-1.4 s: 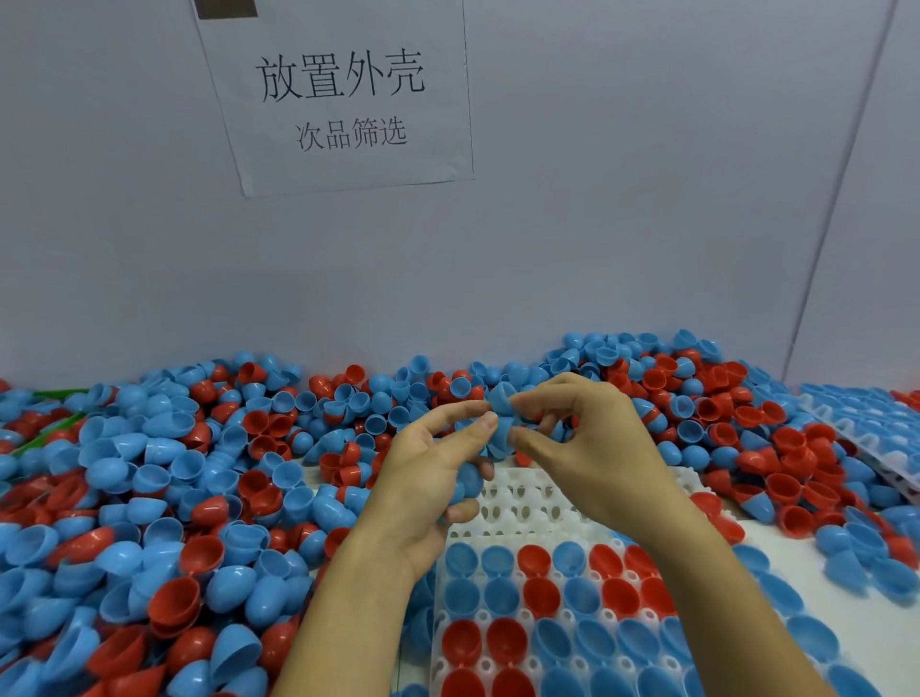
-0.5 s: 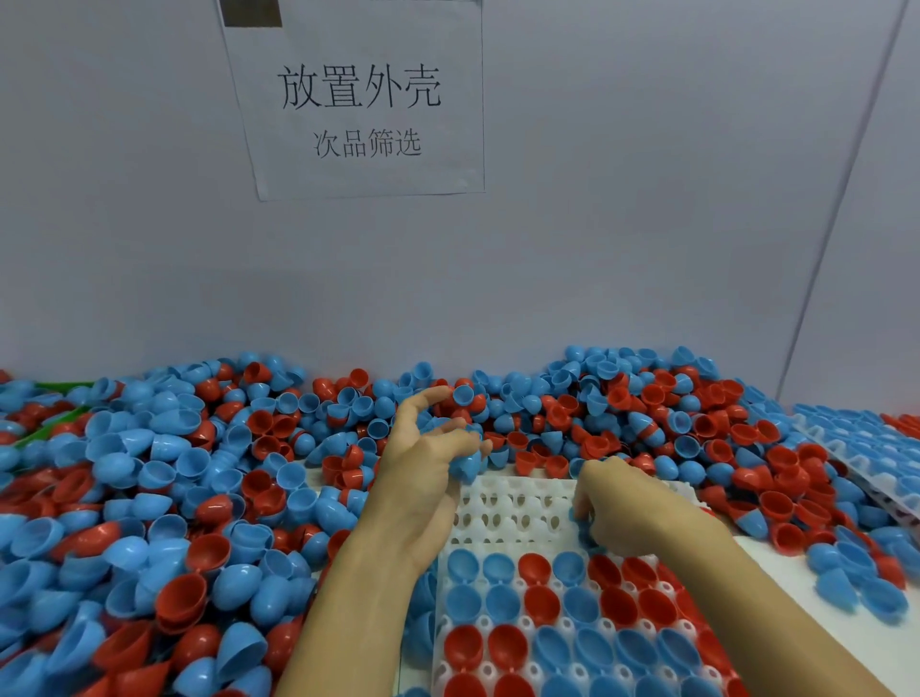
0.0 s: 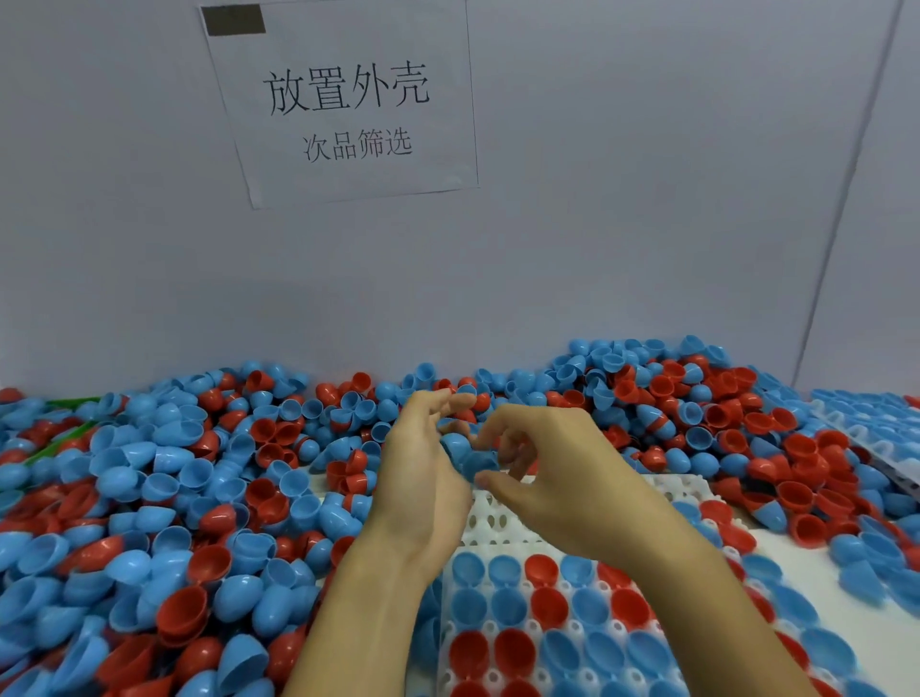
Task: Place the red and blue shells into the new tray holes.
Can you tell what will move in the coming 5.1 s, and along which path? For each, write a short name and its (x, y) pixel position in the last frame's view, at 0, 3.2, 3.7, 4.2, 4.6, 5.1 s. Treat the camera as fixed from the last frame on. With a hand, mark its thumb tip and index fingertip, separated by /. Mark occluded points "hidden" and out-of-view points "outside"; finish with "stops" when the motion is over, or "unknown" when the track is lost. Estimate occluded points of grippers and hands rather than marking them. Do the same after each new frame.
handful of red and blue shells: hidden hidden hidden (287, 607) (260, 510) (308, 435)

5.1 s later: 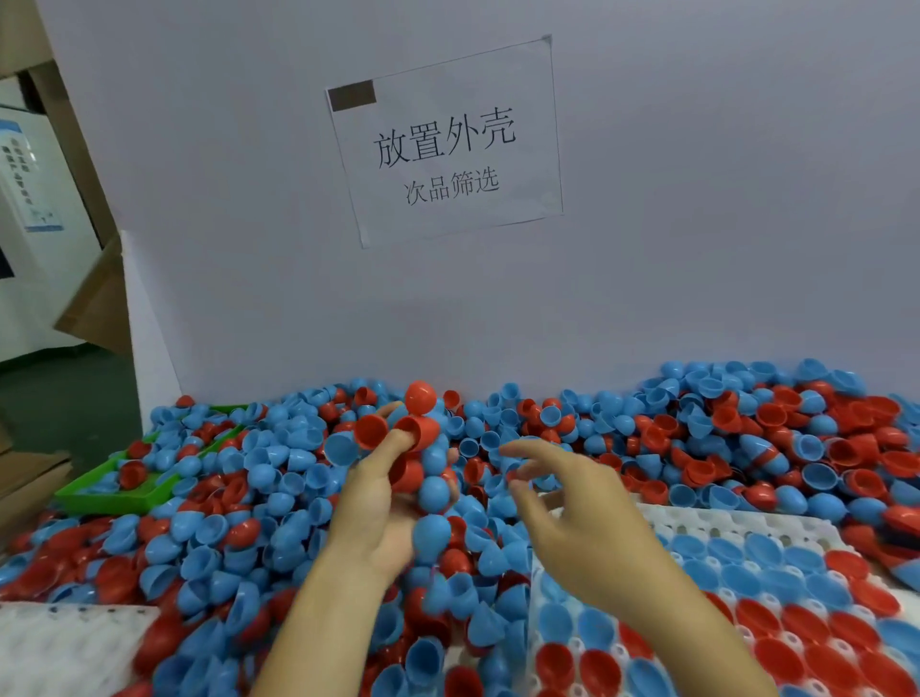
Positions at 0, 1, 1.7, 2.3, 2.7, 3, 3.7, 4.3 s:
handful of red and blue shells: (407, 450) (472, 442) (461, 443) (467, 458) (456, 466) (452, 464) (444, 457) (437, 450)
pair of blue shells: hidden (532, 461) (560, 434) (528, 473) (510, 489) (489, 477) (618, 476) (618, 554)
left hand: (432, 426)/(431, 417) (492, 405)/(495, 399) (473, 416)/(471, 400) (505, 440)/(499, 451) (491, 444)/(486, 447) (487, 442)/(489, 456) (475, 437)/(465, 430) (459, 429)/(458, 418)
right hand: (506, 473)/(491, 431) (553, 458)/(524, 455) (557, 441)/(555, 439) (537, 480)/(531, 497) (515, 506)/(517, 479) (497, 492)/(488, 465) (628, 476)/(616, 463) (631, 546)/(619, 538)

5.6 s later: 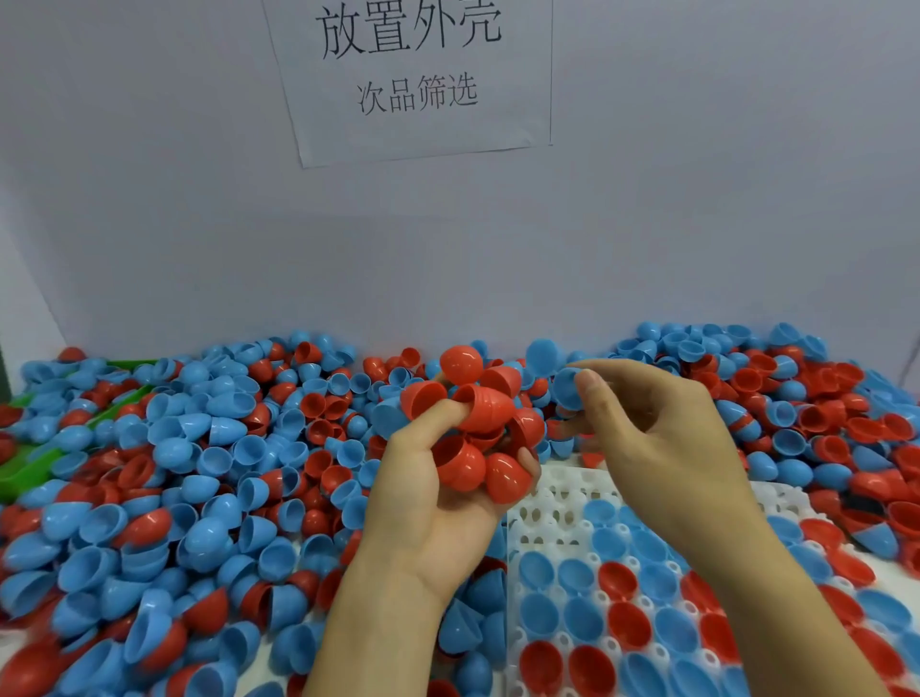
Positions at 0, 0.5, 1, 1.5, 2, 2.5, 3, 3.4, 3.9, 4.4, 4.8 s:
handful of red and blue shells: (469, 425) (440, 424) (409, 426) (379, 428) (384, 428) (386, 422) (388, 420) (393, 416) (405, 410) (392, 421) (384, 424)
pair of blue shells: (556, 375) (549, 401) (454, 474) (411, 466) (554, 441) (553, 535) stops
pair of red shells: hidden hidden hidden hidden hidden hidden hidden (447, 447) (469, 435) (456, 460) (449, 455)
left hand: (499, 402)/(515, 384) (469, 404)/(469, 385) unknown
right hand: (576, 374)/(558, 366) (580, 382)/(538, 382) (476, 428)/(486, 432) (426, 478)/(398, 449) (562, 441)/(568, 443) (581, 514)/(573, 513) (537, 474)/(532, 470) (456, 436)/(464, 441) (462, 415)/(460, 452) (444, 475)/(454, 483) (457, 448)/(456, 430)

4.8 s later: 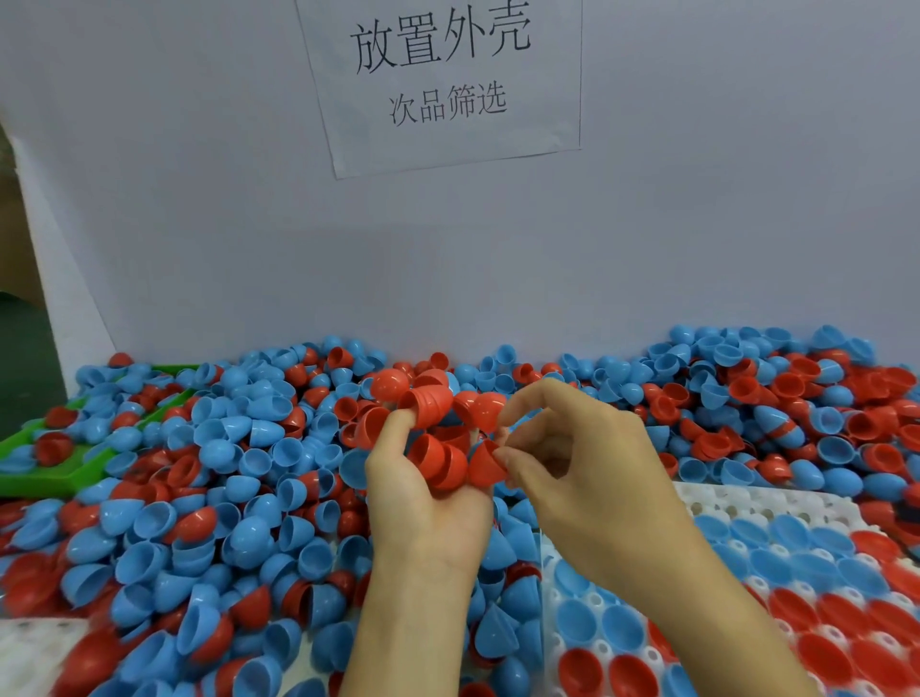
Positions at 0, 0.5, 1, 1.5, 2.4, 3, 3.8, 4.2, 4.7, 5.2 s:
handful of red and blue shells: (423, 427) (429, 427) (435, 427) (417, 421) (392, 419) (394, 418) (433, 421) (417, 421) (422, 425) (414, 421)
pair of red shells: (487, 458) (490, 466) (502, 470) (557, 444) (565, 529) stops
pair of red shells: hidden hidden hidden hidden hidden hidden (498, 383) (520, 389) (493, 419) (490, 408)
left hand: (451, 392)/(449, 397) (470, 393)/(468, 395) (474, 396)/(471, 390) (459, 393)/(443, 397) (429, 385)/(416, 388) (430, 387)/(420, 382) (477, 394)/(487, 390) (462, 395)/(462, 393) (468, 392)/(469, 394) (460, 386)/(458, 389)
right hand: (494, 452)/(494, 434) (490, 478)/(460, 436) (490, 475)/(497, 488) (555, 447)/(573, 476) (583, 512)/(589, 511) (579, 500)/(584, 513) (522, 388)/(512, 387) (554, 387)/(532, 382) (511, 421)/(509, 410) (516, 412)/(498, 432)

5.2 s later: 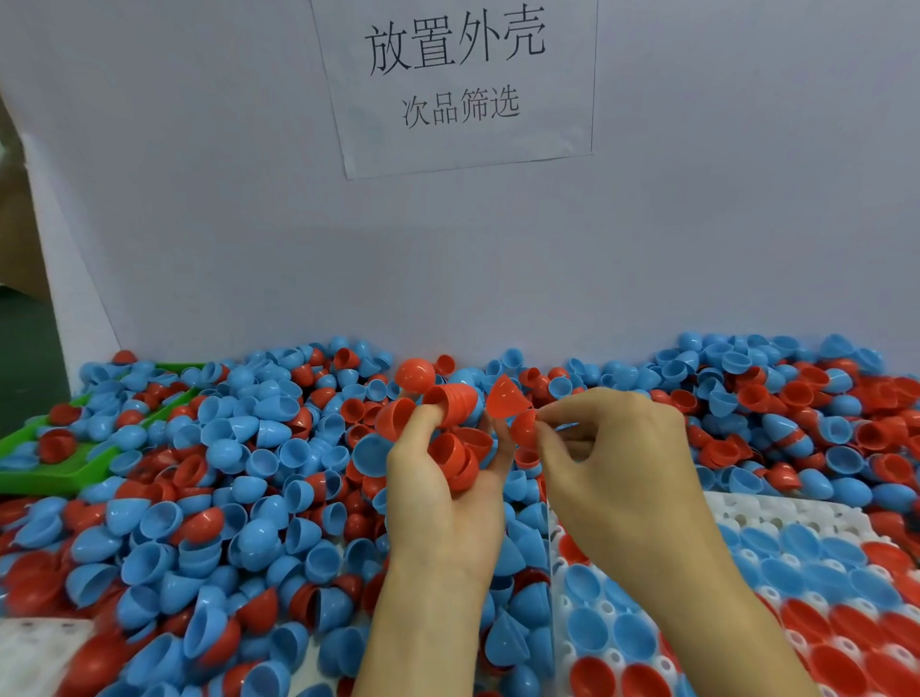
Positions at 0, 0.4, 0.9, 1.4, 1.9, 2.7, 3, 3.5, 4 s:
handful of red and blue shells: (428, 424) (447, 417) (436, 412) (443, 411) (446, 411) (447, 414) (489, 415) (533, 430) (520, 426)
pair of red shells: (515, 414) (524, 426) (587, 414) (565, 483) stops
pair of blue shells: hidden hidden hidden hidden hidden hidden (527, 373) (585, 411) (583, 405)
left hand: (474, 390)/(474, 393) (497, 389)/(498, 379) (477, 382)/(477, 381) (487, 384)/(486, 379) (493, 384)/(488, 389) (491, 389)/(491, 380) (527, 405)/(521, 362) (575, 438)/(573, 372) (554, 422)/(567, 371)
right hand: (531, 417)/(513, 436) (523, 393)/(515, 431) (584, 410)/(579, 415) (588, 468)/(584, 464) (583, 472)/(589, 480) (540, 389)/(523, 395) (553, 359)/(527, 348) (597, 368)/(597, 360) (603, 365)/(607, 350)

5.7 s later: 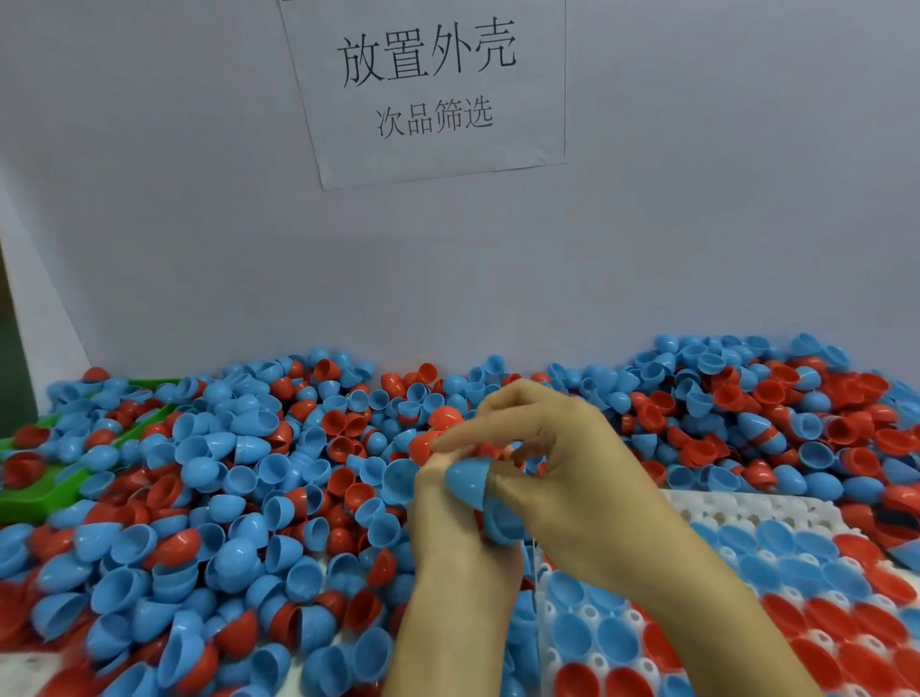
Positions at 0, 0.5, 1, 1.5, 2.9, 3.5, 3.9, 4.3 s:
handful of red and blue shells: hidden hidden (411, 428) (397, 433) (488, 510) (485, 594) (505, 595) (568, 599)
pair of blue shells: (483, 499) (448, 484) (457, 497) (605, 444) (625, 524) stops
right hand: (473, 464)/(424, 442) (458, 450)/(543, 524) (423, 486)/(441, 512) (599, 437)/(616, 443) outside outside outside (734, 675)/(689, 657)

